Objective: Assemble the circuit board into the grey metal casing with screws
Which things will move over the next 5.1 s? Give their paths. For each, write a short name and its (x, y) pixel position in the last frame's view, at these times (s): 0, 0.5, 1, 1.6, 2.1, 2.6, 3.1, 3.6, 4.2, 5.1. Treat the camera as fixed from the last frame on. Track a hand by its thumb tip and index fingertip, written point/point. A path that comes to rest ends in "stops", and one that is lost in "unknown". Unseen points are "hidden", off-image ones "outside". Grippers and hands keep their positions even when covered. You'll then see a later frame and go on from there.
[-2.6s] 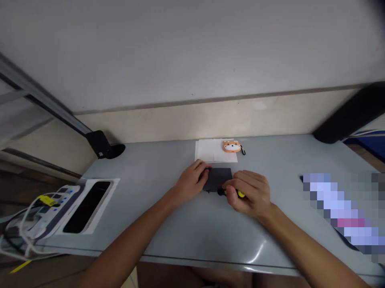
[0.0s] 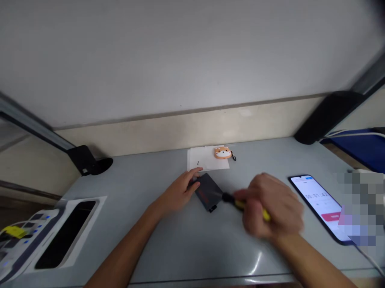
black and yellow screwdriver: (233, 200) (251, 220) (283, 258) (230, 176) (232, 175) (226, 191) (227, 192) (232, 185) (243, 170) (247, 171)
grey metal casing cover: (208, 191) (207, 189) (205, 190) (198, 195) (198, 194) (197, 195) (197, 194) (200, 197) (196, 194) (199, 197)
small black screw: hidden hidden hidden hidden hidden (209, 208) (209, 208) (202, 184) (197, 165) (200, 164)
left hand: (198, 182)/(203, 169) (195, 177)/(203, 172) (194, 177)/(202, 174) (192, 176)/(203, 177) (192, 177)/(204, 178) (192, 177)/(203, 179) (191, 177)/(203, 179) (206, 186)/(212, 184) (195, 166)/(196, 168) (202, 227)/(216, 191)

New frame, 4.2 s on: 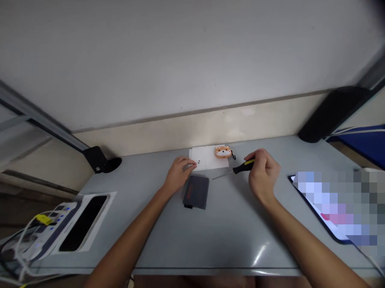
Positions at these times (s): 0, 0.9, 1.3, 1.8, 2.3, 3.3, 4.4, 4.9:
black and yellow screwdriver: (239, 169) (242, 169) (252, 173) (246, 179) (247, 180) (221, 177) (226, 173) (227, 172)
grey metal casing cover: (196, 192) (200, 195) (210, 186) (212, 190) stops
left hand: (195, 165)/(197, 167) (200, 222)/(214, 189) (217, 206)/(214, 187) (219, 203)/(223, 190) stops
right hand: (257, 151)/(246, 163) (257, 152)/(246, 165) (271, 151)/(259, 165) (263, 155)/(251, 171) (266, 155)/(252, 173) (235, 169)/(224, 167) (240, 161)/(230, 159) (241, 157)/(235, 160)

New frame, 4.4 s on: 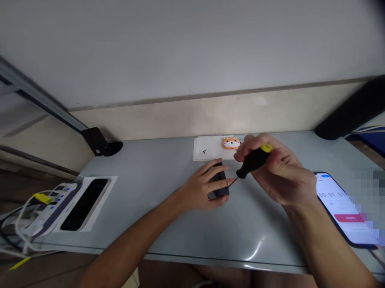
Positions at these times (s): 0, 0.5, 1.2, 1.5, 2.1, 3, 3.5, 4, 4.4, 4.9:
black and yellow screwdriver: (249, 166) (250, 165) (251, 165) (255, 166) (252, 162) (249, 160) (252, 158) (257, 155) (263, 153) (268, 146)
left hand: (227, 195)/(235, 183) (227, 194)/(234, 183) (229, 195)/(234, 185) (229, 195)/(233, 185) (228, 195)/(234, 185) (228, 195)/(232, 185) (228, 195)/(231, 185) (233, 205)/(235, 185) (229, 188)/(231, 190) (199, 153)/(202, 152)
right hand: (272, 152)/(254, 149) (275, 147)/(260, 151) (275, 144)/(256, 152) (284, 145)/(264, 152) (268, 144)/(261, 147) (270, 138)/(247, 144) (273, 134)/(251, 141) (280, 131)/(258, 138) (291, 128)/(273, 135) (290, 126)/(272, 131)

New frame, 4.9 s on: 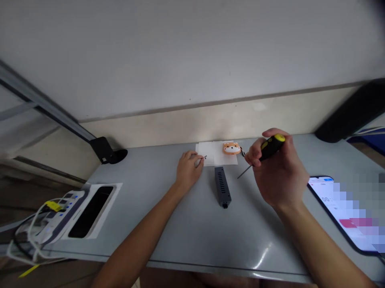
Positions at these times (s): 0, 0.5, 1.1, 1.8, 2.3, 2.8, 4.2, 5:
black and yellow screwdriver: (263, 153) (258, 157) (264, 156) (263, 156) (265, 155) (253, 158) (255, 191) (265, 177)
grey metal casing cover: (223, 186) (223, 186) (223, 186) (223, 186) (223, 186) (223, 186) (220, 181) (235, 178)
left hand: (200, 159)/(203, 158) (200, 160)/(204, 158) (195, 162)/(203, 158) (195, 163)/(203, 158) (195, 162)/(204, 158) (221, 195)/(226, 169) (218, 190)/(218, 167) (213, 194)/(219, 169)
right hand: (282, 134)/(266, 139) (276, 141)/(260, 146) (284, 138)/(266, 143) (283, 137)/(264, 144) (286, 136)/(265, 144) (239, 149)/(239, 151) (233, 177)/(236, 183) (242, 176)/(251, 178)

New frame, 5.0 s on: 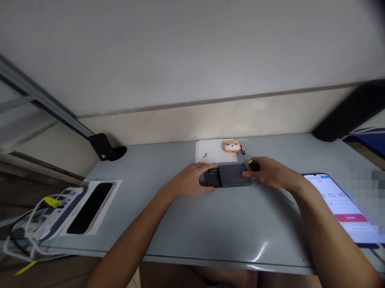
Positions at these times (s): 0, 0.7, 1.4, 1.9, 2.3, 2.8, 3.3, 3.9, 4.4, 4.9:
black and yellow screwdriver: (265, 174) (271, 150) (241, 159) (265, 149) (267, 146) (232, 156) (224, 159) stops
grey metal casing cover: (235, 175) (261, 171) stops
grey metal casing base tray: (209, 178) (219, 182) (219, 183) (216, 181) stops
green circuit board: (213, 172) (224, 180) (224, 180) (221, 178) stops
small black screw: hidden hidden hidden (220, 160) (224, 153) hidden hidden hidden hidden hidden
left hand: (214, 190)/(220, 166) (224, 187)/(229, 171) (226, 187)/(229, 173) (218, 161)/(221, 163) (221, 155)/(224, 154) (204, 166)/(209, 171) (206, 169)/(208, 174) stops
right hand: (242, 173)/(251, 174) (274, 126)/(269, 142) (246, 146)/(241, 152) (290, 127)/(272, 139) (289, 127)/(270, 138) (235, 146)/(231, 150) (225, 152)/(225, 154) (225, 153)/(225, 154) (224, 154)/(223, 156) (223, 155)/(223, 156)

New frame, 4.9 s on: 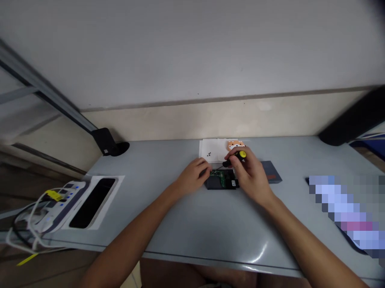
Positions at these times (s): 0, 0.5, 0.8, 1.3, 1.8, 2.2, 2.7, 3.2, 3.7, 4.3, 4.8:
black and yellow screwdriver: (230, 162) (230, 161) (231, 161) (237, 158) (259, 148) (259, 147) (271, 157) (267, 171) stops
grey metal casing base tray: (220, 181) (220, 180) (220, 181) (219, 181) (219, 181) (219, 181) (218, 181) (225, 180) (225, 180) (223, 178) (218, 173)
green circuit board: (224, 178) (224, 178) (224, 178) (224, 178) (224, 178) (224, 178) (222, 179) (222, 172) (237, 192) (239, 210) (239, 210)
small black screw: hidden hidden hidden (213, 169) (223, 153) (226, 157) stops
left hand: (209, 169)/(211, 174) (209, 169)/(211, 175) (209, 169)/(211, 175) (213, 171)/(214, 173) (221, 153)/(222, 154) (222, 157)/(224, 158) (221, 185)/(227, 170) (223, 180)/(225, 162) (238, 202)/(240, 183) (213, 176)/(219, 177) (206, 171)/(215, 173)
right hand: (230, 156)/(229, 157) (230, 156)/(229, 157) (231, 155)/(229, 157) (244, 147)/(240, 150) (265, 136)/(260, 141) (264, 138)/(259, 141) (261, 152)/(261, 154) (244, 163)/(245, 164) (243, 164)/(244, 164) (242, 165)/(243, 166) (240, 164)/(241, 165)

